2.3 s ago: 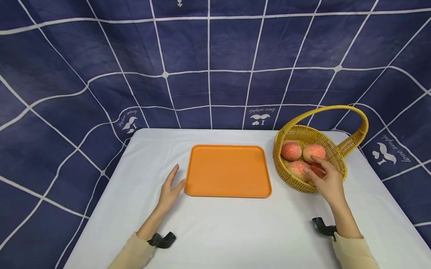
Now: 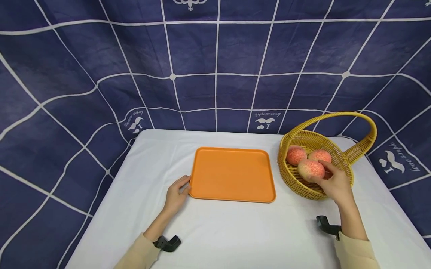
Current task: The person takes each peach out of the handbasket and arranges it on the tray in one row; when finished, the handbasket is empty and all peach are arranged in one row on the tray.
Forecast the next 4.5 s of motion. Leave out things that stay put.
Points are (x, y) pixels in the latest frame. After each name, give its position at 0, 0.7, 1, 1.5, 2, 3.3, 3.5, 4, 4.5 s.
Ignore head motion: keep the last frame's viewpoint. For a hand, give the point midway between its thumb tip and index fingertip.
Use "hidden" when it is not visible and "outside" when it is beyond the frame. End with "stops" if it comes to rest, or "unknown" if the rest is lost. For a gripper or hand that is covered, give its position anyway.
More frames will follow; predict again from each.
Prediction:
yellowish pink peach: (311, 170) (309, 166) (298, 164) (262, 158) (227, 157) (203, 164) stops
right hand: (315, 170) (315, 164) (303, 163) (263, 157) (226, 155) (199, 163) stops

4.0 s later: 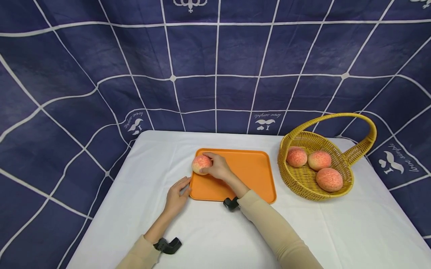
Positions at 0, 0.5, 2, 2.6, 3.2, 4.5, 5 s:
pink peach: (329, 179) (329, 179) (329, 179) (329, 179) (329, 179) (319, 175) (316, 175)
right hand: (197, 163) (199, 163) (302, 166) (339, 167) (335, 169) (321, 171) (318, 170)

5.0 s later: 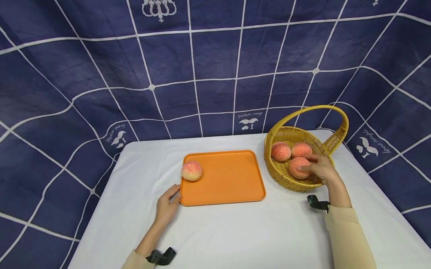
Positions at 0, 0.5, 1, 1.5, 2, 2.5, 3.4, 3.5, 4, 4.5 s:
pink peach: (300, 167) (300, 165) (304, 161) (283, 159) (247, 158) (222, 163) (212, 169) stops
right hand: (302, 163) (303, 161) (308, 155) (285, 155) (247, 154) (218, 158) (208, 165) (207, 165) (207, 165) (215, 162)

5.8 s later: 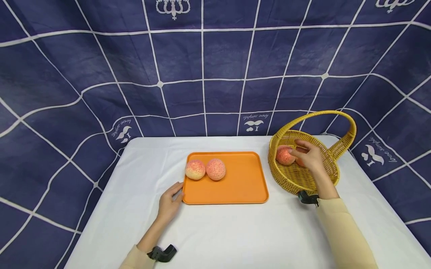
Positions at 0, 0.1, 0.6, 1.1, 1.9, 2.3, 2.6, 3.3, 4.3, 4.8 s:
pink peach: (286, 155) (286, 155) (286, 155) (284, 156) (285, 155) (289, 153) (294, 154) (278, 157) (242, 161) (238, 165)
right hand: (293, 145) (292, 146) (287, 150) (284, 152) (285, 152) (291, 150) (297, 150) (281, 154) (242, 159) (237, 163)

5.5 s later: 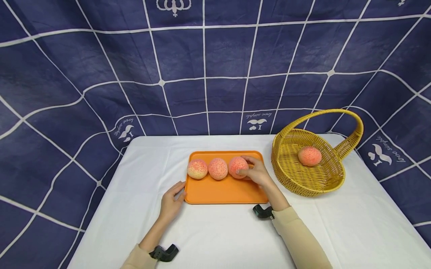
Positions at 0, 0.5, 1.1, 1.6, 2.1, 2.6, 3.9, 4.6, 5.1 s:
right hand: (237, 165) (236, 166) (240, 165) (259, 160) (314, 139) (317, 137) (310, 151) (312, 142) (312, 143)

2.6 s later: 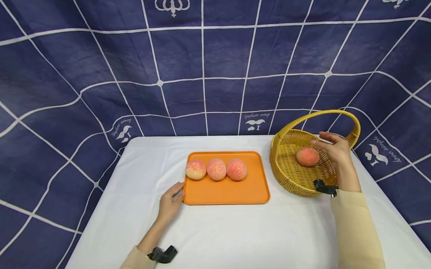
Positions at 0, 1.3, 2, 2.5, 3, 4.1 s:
pink peach: (308, 157) (307, 156) (309, 148) (307, 149) (286, 160) (258, 170)
right hand: (315, 137) (308, 151) (310, 143) (310, 144) (289, 155) (258, 166)

